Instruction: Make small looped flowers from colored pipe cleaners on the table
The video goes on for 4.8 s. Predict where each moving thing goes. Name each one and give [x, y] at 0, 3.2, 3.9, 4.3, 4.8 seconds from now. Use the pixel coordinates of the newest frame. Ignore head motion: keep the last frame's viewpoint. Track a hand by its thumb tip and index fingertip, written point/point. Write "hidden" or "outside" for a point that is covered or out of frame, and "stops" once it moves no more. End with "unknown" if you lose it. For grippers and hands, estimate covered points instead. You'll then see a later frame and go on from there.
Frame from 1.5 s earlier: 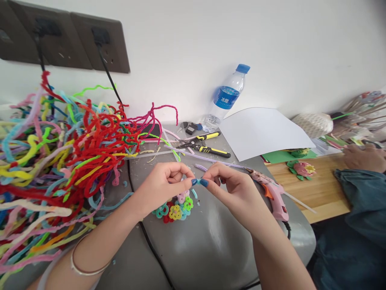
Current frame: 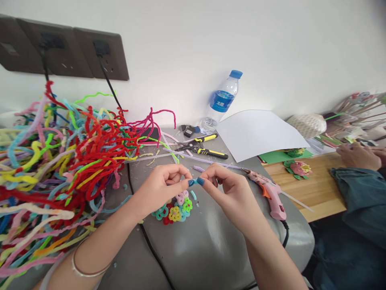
small coiled light blue pipe cleaner: [195, 181] [161, 167] [160, 163] [163, 177] [163, 178]
straight light blue pipe cleaner piece: hidden [173, 173] [192, 156] [202, 167] [203, 169]
left hand: [192, 182]/[188, 185] [160, 167]/[156, 170] [159, 164]/[155, 166] [161, 176]/[158, 180] [159, 179]/[157, 182]

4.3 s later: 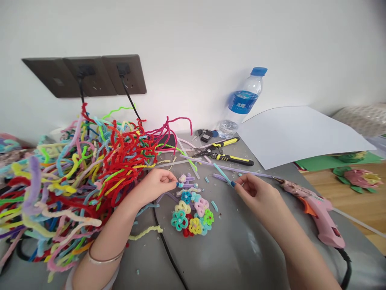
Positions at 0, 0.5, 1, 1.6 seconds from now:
right hand: [235, 185]/[237, 190] [229, 192]/[237, 202] [231, 193]/[238, 204] [232, 193]/[240, 204]

